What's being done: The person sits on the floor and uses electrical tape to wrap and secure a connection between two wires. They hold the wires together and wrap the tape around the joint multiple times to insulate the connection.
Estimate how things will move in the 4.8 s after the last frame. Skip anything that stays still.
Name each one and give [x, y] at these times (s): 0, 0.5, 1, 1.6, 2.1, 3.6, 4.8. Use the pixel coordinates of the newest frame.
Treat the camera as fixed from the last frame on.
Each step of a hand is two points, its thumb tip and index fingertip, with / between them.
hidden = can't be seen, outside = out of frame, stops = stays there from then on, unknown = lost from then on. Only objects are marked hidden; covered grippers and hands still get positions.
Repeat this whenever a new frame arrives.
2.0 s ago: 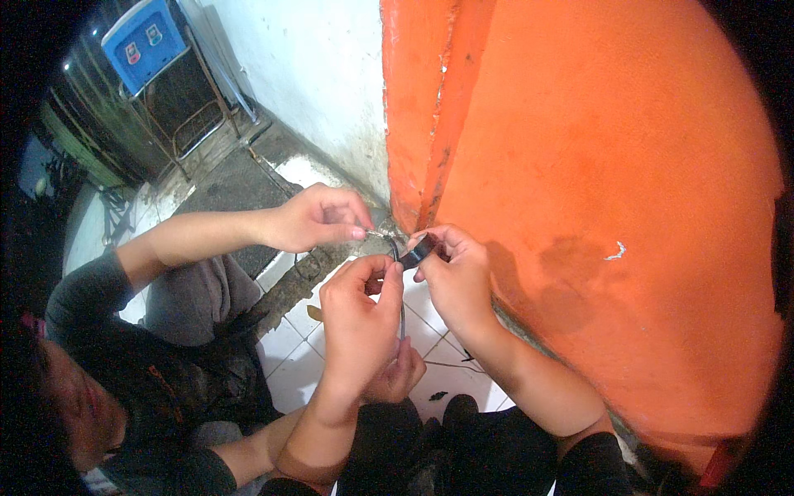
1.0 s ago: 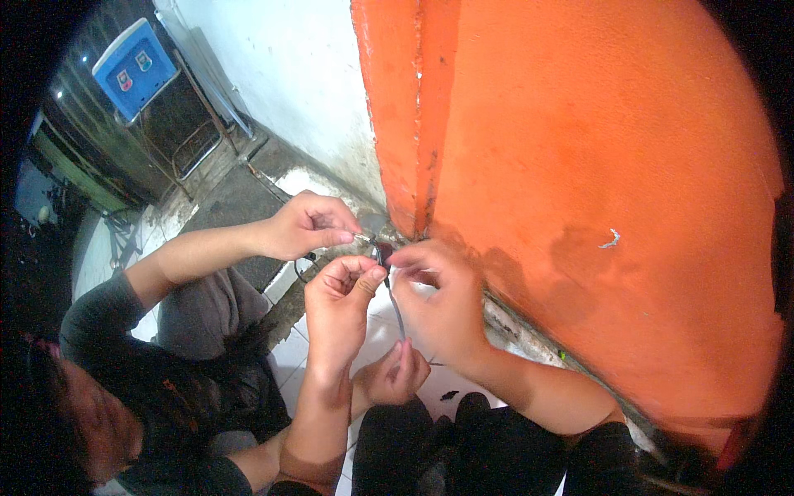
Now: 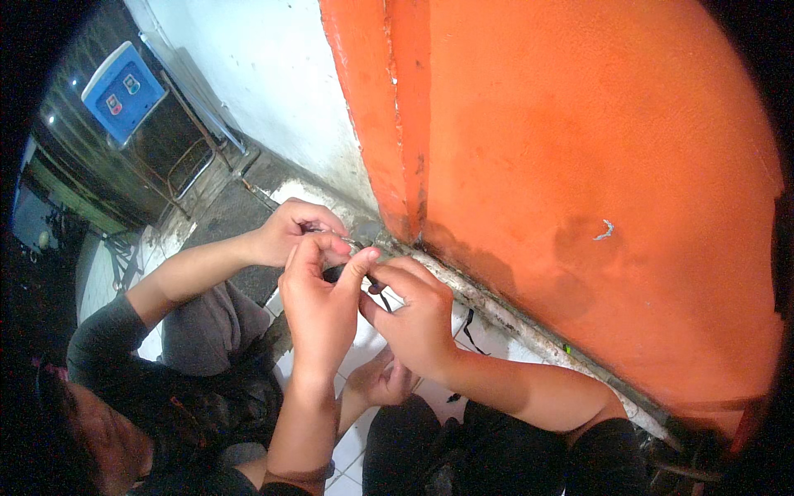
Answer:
black electrical tape roll: [375, 283] [386, 274] [398, 262] [395, 256] [382, 256] [396, 258] [380, 270]
thin spliced cable: [368, 273] [368, 258] [376, 260] [374, 259] [373, 262] [376, 259] [375, 254]
left hand: [370, 256]/[348, 256] [362, 277]/[369, 268] [365, 263]/[373, 263] [370, 265]/[374, 261] [372, 273]/[365, 264] [377, 272]/[374, 261] [374, 260]/[362, 258]
right hand: [368, 284]/[369, 268] [376, 273]/[375, 268] [388, 267]/[394, 256] [414, 260]/[403, 235] [382, 253]/[382, 239] [388, 255]/[387, 250] [382, 277]/[383, 260]

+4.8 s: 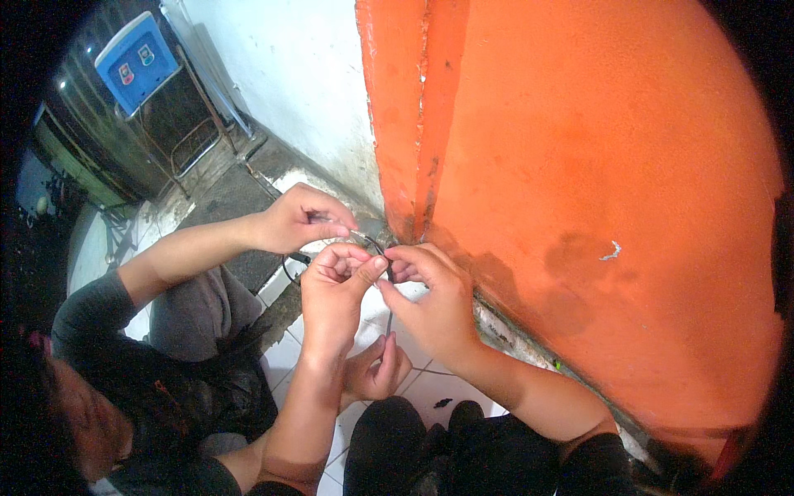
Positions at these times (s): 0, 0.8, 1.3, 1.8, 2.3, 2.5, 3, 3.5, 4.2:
black electrical tape roll: [386, 270] [388, 265] [405, 251] [399, 247] [406, 257] [409, 261] [417, 273] hidden hidden
left hand: [380, 259]/[368, 256] [361, 263]/[365, 256] [388, 269]/[386, 262] [388, 267]/[385, 263] [386, 268]/[381, 257] [382, 264]/[381, 256] [377, 263]/[379, 261] [377, 268]/[376, 267] [375, 264]/[375, 272]
right hand: [388, 278]/[390, 260] [390, 268]/[387, 260] [402, 247]/[408, 240] [411, 244]/[412, 231] [402, 267]/[399, 249] [392, 277]/[392, 259] [394, 267]/[391, 259] [393, 259]/[395, 256] [393, 276]/[391, 262]

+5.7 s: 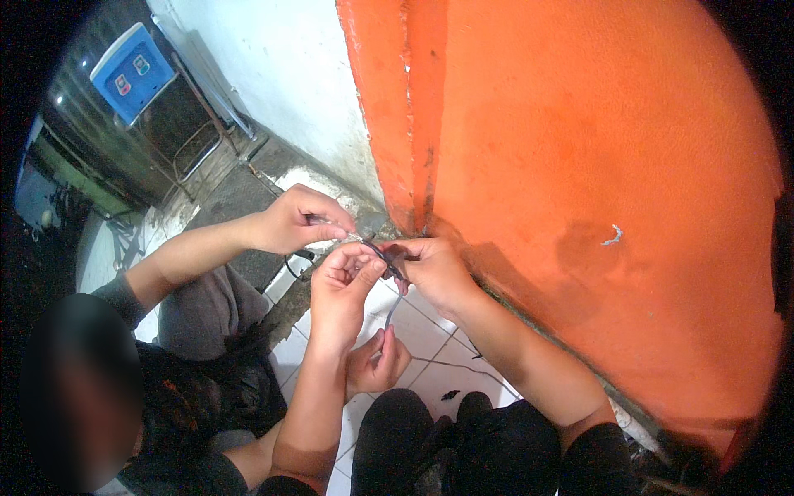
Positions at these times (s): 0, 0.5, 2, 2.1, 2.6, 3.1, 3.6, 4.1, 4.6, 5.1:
black electrical tape roll: [395, 262] hidden [368, 264] [391, 263] [418, 249] [409, 243] [393, 242] [386, 259] [380, 275] [405, 259]
left hand: [382, 261]/[378, 252] [377, 251]/[377, 245] [373, 251]/[363, 236] [352, 251]/[352, 242] [395, 259]/[396, 254] [396, 261]/[393, 261] [389, 257]/[383, 255] [383, 260]/[380, 260] [371, 261]/[379, 253] [386, 248]/[394, 248]
right hand: [386, 260]/[373, 252] [389, 262]/[391, 245] [397, 262]/[393, 248] [397, 259]/[394, 249] [410, 253]/[410, 245] [414, 247]/[415, 225] [397, 269]/[395, 229] [398, 262]/[394, 250] [394, 272]/[394, 250] [404, 254]/[405, 245]

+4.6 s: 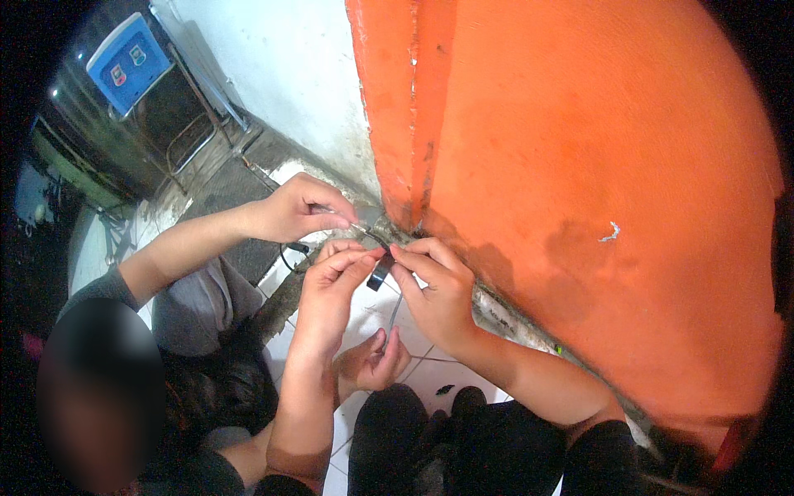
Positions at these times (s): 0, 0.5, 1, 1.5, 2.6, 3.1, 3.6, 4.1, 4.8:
black electrical tape roll: [380, 273] [404, 256] [412, 251] [411, 256] [406, 258] [394, 264] [376, 283] stops
thin spliced cable: [386, 247] [387, 239] [384, 245] [390, 252] [380, 258] [384, 265] [377, 257] [373, 256] [371, 252]
left hand: [371, 258]/[378, 250] [385, 246]/[393, 246] [385, 254]/[388, 244] [387, 255]/[384, 249] [382, 266]/[383, 261] [383, 271]/[381, 264] [376, 265]/[372, 265] [357, 246]/[362, 244] [364, 250]/[366, 243]
right hand: [394, 269]/[395, 247] [403, 252]/[404, 243] [408, 257]/[398, 254] [402, 272]/[400, 266] [403, 269]/[392, 268] [407, 270]/[401, 264] [387, 286]/[390, 263] [384, 281]/[388, 264] [386, 276]/[387, 262]

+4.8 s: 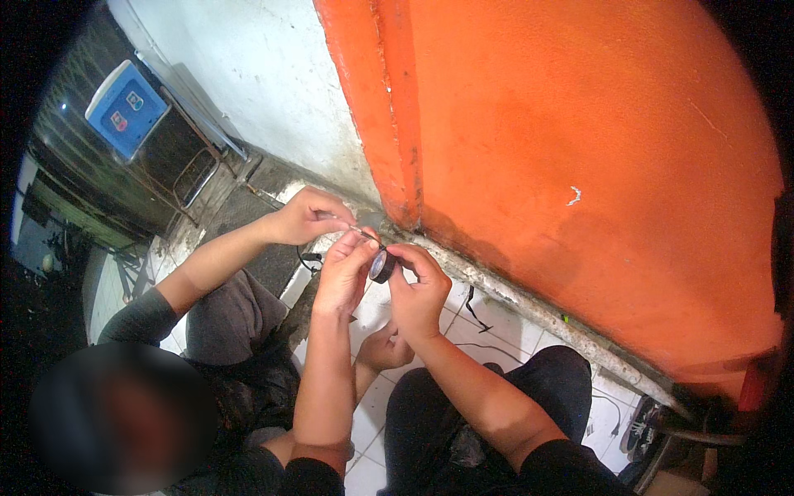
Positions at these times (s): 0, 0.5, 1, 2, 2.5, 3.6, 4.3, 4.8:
black electrical tape roll: [382, 265] [386, 254] [395, 227] [390, 227] hidden [380, 222] [386, 221] [381, 225]
thin spliced cable: [378, 243] [374, 237] [377, 233] [378, 236] [374, 229] stops
left hand: [372, 243]/[373, 237] [372, 241]/[371, 236] [376, 237]/[378, 235] [380, 247]/[372, 239] [373, 235]/[366, 236] [369, 238]/[370, 232] [376, 237]/[371, 235] [374, 235]/[354, 237]
right hand: [393, 261]/[392, 249] [395, 248]/[391, 237] [387, 227]/[387, 215] [386, 233]/[386, 229] [382, 248]/[380, 236] [379, 227]/[373, 231] [388, 228]/[383, 227] [396, 227]/[393, 212]

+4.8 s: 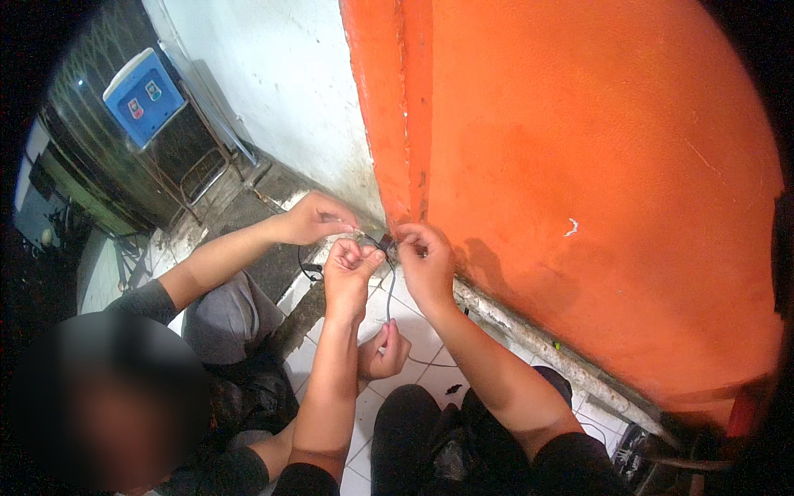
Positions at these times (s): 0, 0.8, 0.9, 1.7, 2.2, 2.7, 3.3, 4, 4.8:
black electrical tape roll: [386, 243] hidden hidden hidden hidden hidden [390, 265] [378, 263] [374, 265]
left hand: [379, 252]/[359, 252] [376, 251]/[369, 247] [376, 250]/[369, 246] [378, 255]/[381, 251] [379, 251]/[378, 249] [379, 248]/[381, 249] [372, 247]/[373, 248] stops
right hand: [400, 246]/[399, 231] [388, 258]/[390, 252] [389, 260]/[389, 251] [388, 260]/[388, 257] stops

